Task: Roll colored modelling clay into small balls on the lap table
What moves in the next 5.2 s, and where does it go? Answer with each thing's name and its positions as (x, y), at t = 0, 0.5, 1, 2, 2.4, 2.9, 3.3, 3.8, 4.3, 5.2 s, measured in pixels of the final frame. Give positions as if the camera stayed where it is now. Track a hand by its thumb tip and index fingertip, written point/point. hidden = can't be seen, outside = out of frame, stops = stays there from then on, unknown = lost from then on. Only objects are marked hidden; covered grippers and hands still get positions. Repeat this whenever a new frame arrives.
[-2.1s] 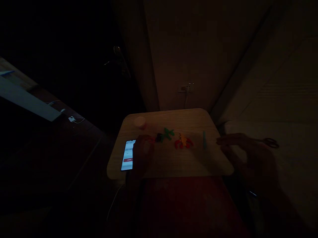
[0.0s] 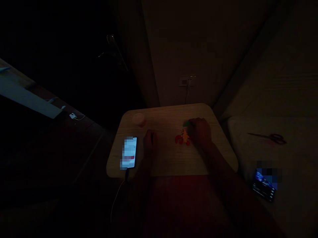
small red clay piece: hidden hidden hidden (166, 142) (173, 136) (201, 130) (201, 133) (200, 137) (199, 141) (199, 141)
dark clay lump: (152, 137) hidden hidden hidden hidden hidden hidden hidden hidden (159, 139)
left hand: (155, 133)/(156, 135) (157, 135)/(158, 133) (157, 130)/(157, 141) (167, 141)/(168, 133) (169, 141)/(169, 134) (160, 129)/(159, 141) (166, 132)/(165, 138) (171, 139)/(173, 133) (167, 136)/(169, 128) (164, 136)/(164, 138)
right hand: (191, 125)/(187, 122) (193, 129)/(191, 124) (189, 135)/(186, 133) (167, 146)/(164, 140) (175, 136)/(177, 138) (198, 125)/(200, 130) (205, 122)/(201, 132) (197, 141)/(193, 135) (200, 129)/(198, 125) (187, 117)/(187, 116)

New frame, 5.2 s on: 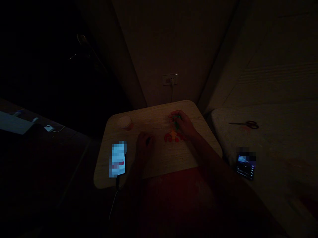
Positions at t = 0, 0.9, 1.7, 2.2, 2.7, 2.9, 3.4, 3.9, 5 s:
green modelling clay: (177, 121) hidden (153, 130) (124, 122) (125, 120) (127, 121) (124, 120) (118, 117) hidden
left hand: (153, 137)/(153, 139) (154, 138)/(151, 135) (154, 133)/(152, 127) (121, 122)/(125, 122) (126, 122)/(126, 123) (126, 124)/(126, 126) (121, 120)/(122, 119) (115, 118)/(114, 117) (166, 129)/(170, 124)

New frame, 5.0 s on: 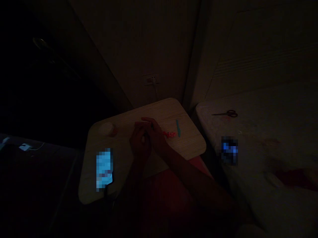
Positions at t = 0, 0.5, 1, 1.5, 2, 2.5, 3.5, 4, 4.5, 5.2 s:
green modelling clay: hidden (148, 133) (149, 136) (149, 138) (151, 138) (150, 139) (148, 137) (148, 140) (149, 142) hidden
left hand: (148, 131)/(151, 126) (148, 130)/(150, 129) (151, 136)/(152, 126) (151, 140)/(151, 128) (151, 143)/(152, 130) (152, 141)/(153, 133) (150, 140)/(149, 132) (150, 143)/(150, 134) (148, 142)/(151, 137) (152, 142)/(153, 131)
right hand: (144, 122)/(141, 119) (150, 124)/(144, 118) (145, 128)/(140, 134) (148, 133)/(148, 138) (151, 135)/(151, 138) (150, 135)/(150, 141) (145, 135)/(146, 141) (148, 135)/(146, 141) unknown

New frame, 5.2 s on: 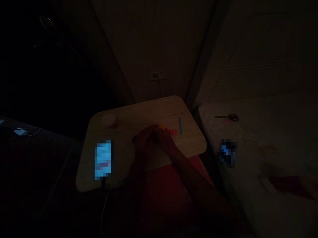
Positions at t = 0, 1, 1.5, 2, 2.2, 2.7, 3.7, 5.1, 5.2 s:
left hand: (154, 137)/(156, 127) (155, 140)/(156, 132) (153, 140)/(156, 133) (153, 134)/(155, 132) (152, 135)/(155, 134) (152, 136)/(156, 125) (155, 140)/(158, 130) (151, 136)/(153, 132) (151, 135)/(153, 133)
right hand: (153, 128)/(153, 136) (157, 127)/(147, 135) (152, 128)/(144, 135) (153, 130)/(148, 135) (152, 131)/(147, 136) (156, 129)/(150, 128) (156, 134)/(153, 137) (151, 135)/(150, 138) (149, 135)/(150, 139)

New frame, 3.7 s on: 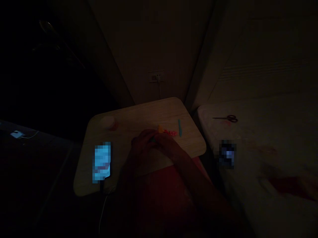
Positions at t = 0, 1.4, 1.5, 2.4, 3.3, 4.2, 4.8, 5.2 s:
green modelling clay: hidden hidden (153, 134) (157, 135) (153, 139) (151, 138) (148, 142) (150, 141)
right hand: (155, 136)/(152, 138) (150, 136)/(149, 139) (149, 137)/(149, 141) (154, 138)/(151, 140) (155, 135)/(149, 138) (151, 138)/(147, 141) (149, 142)/(150, 148) (154, 138)/(150, 142)

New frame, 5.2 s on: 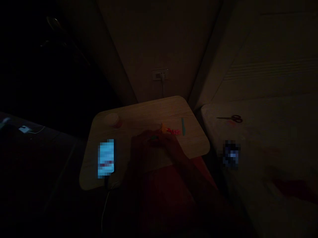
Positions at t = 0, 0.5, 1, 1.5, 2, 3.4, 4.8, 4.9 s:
left hand: (156, 138)/(159, 134) (159, 139)/(163, 128) (161, 141)/(162, 131) (157, 138)/(161, 131) (157, 140)/(161, 130) (157, 140)/(160, 136) (162, 145)/(165, 136) (162, 145)/(165, 136)

